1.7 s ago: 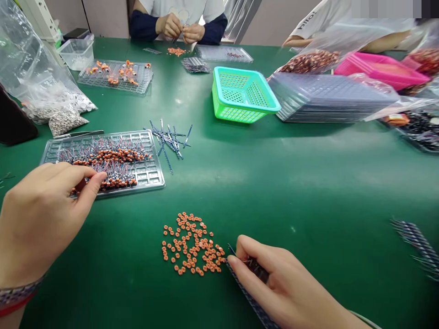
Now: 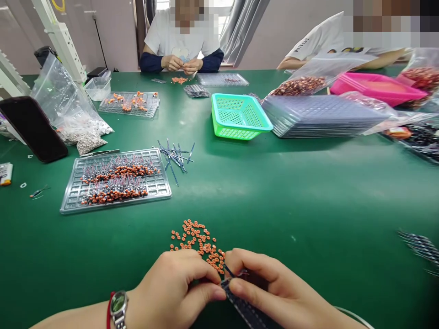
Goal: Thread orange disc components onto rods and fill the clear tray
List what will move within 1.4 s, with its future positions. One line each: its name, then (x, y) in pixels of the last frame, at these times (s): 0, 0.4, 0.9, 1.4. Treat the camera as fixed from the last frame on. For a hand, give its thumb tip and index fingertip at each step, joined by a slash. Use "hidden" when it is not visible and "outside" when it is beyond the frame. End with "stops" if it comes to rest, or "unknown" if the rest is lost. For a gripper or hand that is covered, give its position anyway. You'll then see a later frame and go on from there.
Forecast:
dark blue strip of rods: (241, 302) (272, 279) (262, 264) (255, 267)
left hand: (226, 297)/(227, 302) (152, 214)/(152, 217) (107, 192)/(106, 194) (115, 186)/(109, 185)
right hand: (230, 280)/(241, 294) (261, 243)/(260, 264) (245, 233)/(242, 243) (237, 249)/(247, 266)

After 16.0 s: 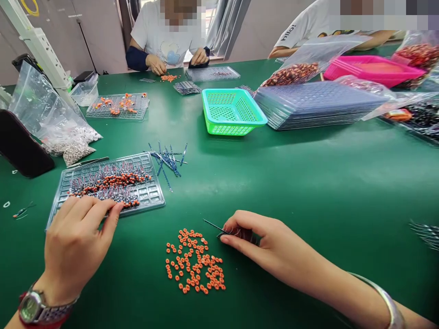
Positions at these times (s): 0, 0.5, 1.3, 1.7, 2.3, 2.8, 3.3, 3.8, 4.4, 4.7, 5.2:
dark blue strip of rods: (240, 235) (237, 236) (227, 243) (228, 243) (227, 238) (226, 239) (226, 239) (225, 238) (224, 239) (223, 244) (224, 246)
left hand: (118, 210)/(116, 208) (129, 220)/(127, 220) (129, 220)/(128, 222) (129, 221)/(128, 221) (129, 221)/(129, 220) (128, 221)/(130, 219) (128, 220)/(130, 219) (128, 221)/(130, 220) (128, 222)/(130, 219) (129, 223)/(132, 221) (157, 239)/(158, 241)
right hand: (223, 234)/(229, 242) (221, 233)/(229, 246) (213, 238)/(221, 253) (212, 239)/(221, 254) (212, 234)/(220, 246) (212, 237)/(220, 248) (212, 237)/(220, 248) (210, 237)/(219, 248) (210, 238)/(219, 249) (209, 239)/(214, 252) (209, 241)/(215, 256)

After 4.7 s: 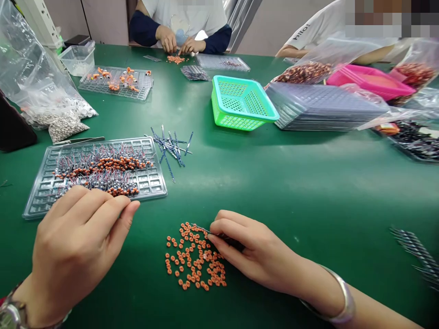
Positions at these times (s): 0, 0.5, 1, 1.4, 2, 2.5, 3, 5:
dark blue strip of rods: (229, 240) (231, 242) (222, 288) (245, 262) (237, 222) (238, 228) (225, 229) (218, 237)
left hand: (127, 213)/(130, 211) (159, 234)/(161, 235) (205, 286)/(204, 288) (136, 232)/(138, 236) (77, 193)/(74, 201) (91, 192)/(88, 193) (105, 202)/(101, 200) (115, 212)/(115, 205)
right hand: (213, 234)/(218, 248) (214, 236)/(220, 252) (212, 276)/(205, 275) (230, 241)/(221, 239) (223, 224)/(221, 222) (222, 223)/(227, 236) (209, 224)/(215, 236) (204, 229)/(220, 245)

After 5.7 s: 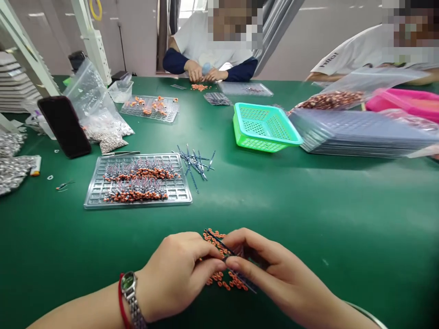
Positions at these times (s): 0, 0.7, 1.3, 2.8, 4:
dark blue strip of rods: (237, 265) (253, 231) (253, 227) (244, 231) (246, 234)
left hand: (223, 265)/(227, 270) (132, 191)/(131, 195) (143, 186)/(138, 186) (147, 190)/(144, 189) (148, 188)/(144, 190)
right hand: (224, 254)/(221, 258) (244, 221)/(240, 219) (240, 223)/(246, 236) (230, 226)/(241, 240) (231, 229)/(246, 242)

